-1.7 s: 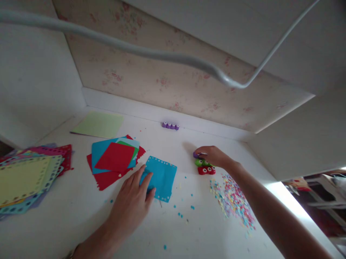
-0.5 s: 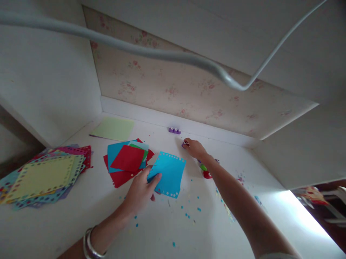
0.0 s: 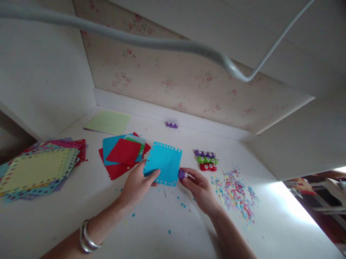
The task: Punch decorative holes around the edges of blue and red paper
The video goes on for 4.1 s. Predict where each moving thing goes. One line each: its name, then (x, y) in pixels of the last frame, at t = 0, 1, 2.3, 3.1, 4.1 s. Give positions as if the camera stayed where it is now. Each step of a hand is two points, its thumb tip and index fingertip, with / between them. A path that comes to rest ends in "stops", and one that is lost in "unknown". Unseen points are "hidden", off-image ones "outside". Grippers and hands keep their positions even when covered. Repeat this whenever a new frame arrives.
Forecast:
blue paper square with punched edges: (164, 163) (168, 167) (169, 171) (171, 175) (170, 171)
small purple craft punch: (182, 174) (181, 182) (182, 184) (181, 187) (183, 185)
left hand: (161, 168)/(157, 159) (162, 172)/(159, 166) (161, 173)/(160, 167) (163, 176)/(162, 169) (165, 175)/(160, 168)
right hand: (184, 178)/(182, 170) (180, 189)/(181, 175) (182, 191)/(183, 171) (180, 195)/(180, 180) (183, 188)/(178, 182)

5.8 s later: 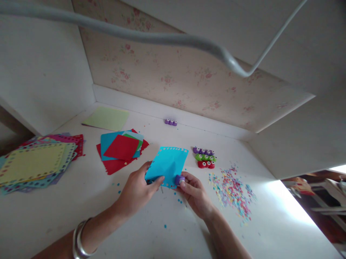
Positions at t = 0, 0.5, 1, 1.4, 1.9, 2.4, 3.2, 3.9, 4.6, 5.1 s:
blue paper square with punched edges: (168, 166) (170, 169) (166, 163) (168, 166) (169, 169) (169, 169) (166, 162) (165, 163) (164, 162) (162, 159)
small purple craft punch: (180, 180) (180, 183) (183, 179) (183, 179) (181, 180) (180, 180) (190, 171) (214, 143) (210, 148) (210, 148)
left hand: (163, 176)/(159, 168) (164, 177)/(160, 169) (163, 173)/(156, 164) (164, 175)/(158, 163) (165, 177)/(161, 169) (165, 177)/(160, 168) (162, 170)/(157, 163) (161, 169)/(156, 160) (159, 168)/(155, 162) (158, 165)/(154, 160)
right hand: (181, 183)/(176, 178) (178, 185)/(178, 187) (184, 180)/(179, 174) (184, 180)/(180, 174) (181, 182)/(178, 180) (181, 183)/(178, 182) (192, 173)/(188, 167) (214, 144)/(212, 141) (212, 146)/(207, 141) (174, 126)/(174, 121)

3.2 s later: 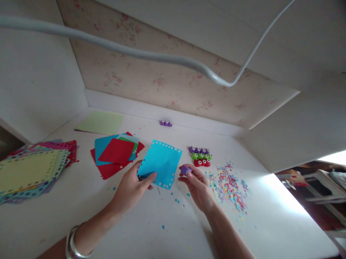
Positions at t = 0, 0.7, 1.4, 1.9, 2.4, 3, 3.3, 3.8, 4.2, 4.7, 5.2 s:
small purple craft punch: (185, 170) (209, 142) (205, 146) stops
small purple craft punch: (170, 124) (170, 124) (170, 124) (170, 124) (171, 130) (177, 166) (178, 171) (178, 171) (178, 172) (175, 174) (177, 174)
right hand: (187, 172)/(183, 166) (209, 142)/(207, 139) (207, 144)/(203, 140) (169, 127)/(169, 122) (170, 129)/(171, 128) (179, 167)/(176, 159) (182, 173)/(179, 163) (181, 172)/(177, 165) (181, 172)/(176, 166) (177, 173)/(173, 167) (178, 172)/(176, 169)

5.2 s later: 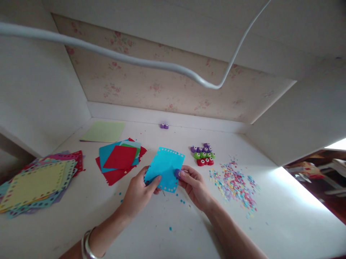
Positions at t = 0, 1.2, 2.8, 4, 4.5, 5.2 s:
blue paper square with punched edges: (165, 169) (162, 166) (162, 164) (157, 161) (156, 160) (160, 163)
small purple craft punch: (178, 174) (181, 171) (201, 144) stops
small purple craft punch: (167, 127) (167, 127) (167, 127) (172, 135) (182, 160) (178, 166)
left hand: (162, 175)/(158, 170) (160, 172)/(155, 168) (157, 169)/(154, 169) (152, 165)/(150, 164) (151, 165)/(149, 163) (155, 168)/(152, 166)
right hand: (180, 172)/(178, 169) (183, 169)/(181, 166) (199, 138)/(197, 137) (171, 134)/(171, 131) (185, 162)/(184, 151) (179, 168)/(176, 162)

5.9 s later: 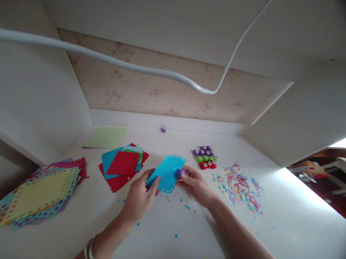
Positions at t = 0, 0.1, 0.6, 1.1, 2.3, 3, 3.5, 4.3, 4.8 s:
blue paper square with punched edges: (167, 173) (166, 173) (166, 172) (166, 173) (161, 166) (160, 166) (162, 169) (160, 167) (163, 168)
small purple craft punch: (181, 173) (180, 173) (180, 172) (180, 172) (201, 139) (198, 148) stops
small purple craft punch: (163, 129) (163, 129) (163, 129) (163, 129) (163, 129) (163, 129) (162, 130) (177, 161) (181, 171)
left hand: (161, 178)/(159, 173) (161, 178)/(160, 173) (162, 177)/(160, 175) (163, 179)/(160, 175) (158, 172)/(155, 171) stops
right hand: (181, 175)/(178, 170) (181, 173)/(178, 170) (181, 171)/(178, 171) (180, 170)/(178, 172) (203, 141)/(200, 139) (187, 138)/(186, 138) (161, 135)/(161, 130) (181, 159)/(178, 157) (184, 172)/(179, 162)

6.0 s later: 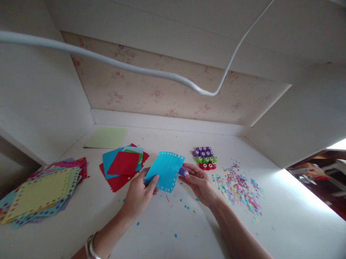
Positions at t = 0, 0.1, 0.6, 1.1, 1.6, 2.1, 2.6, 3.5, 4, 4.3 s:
right hand: (186, 175)/(184, 165) (186, 176)/(184, 165) (186, 175)/(184, 166) (186, 174)/(184, 166) (186, 175)/(185, 166) (184, 178)/(185, 165) (185, 176)/(184, 164) (186, 173)/(182, 167) (184, 173)/(180, 169) (183, 174)/(180, 172)

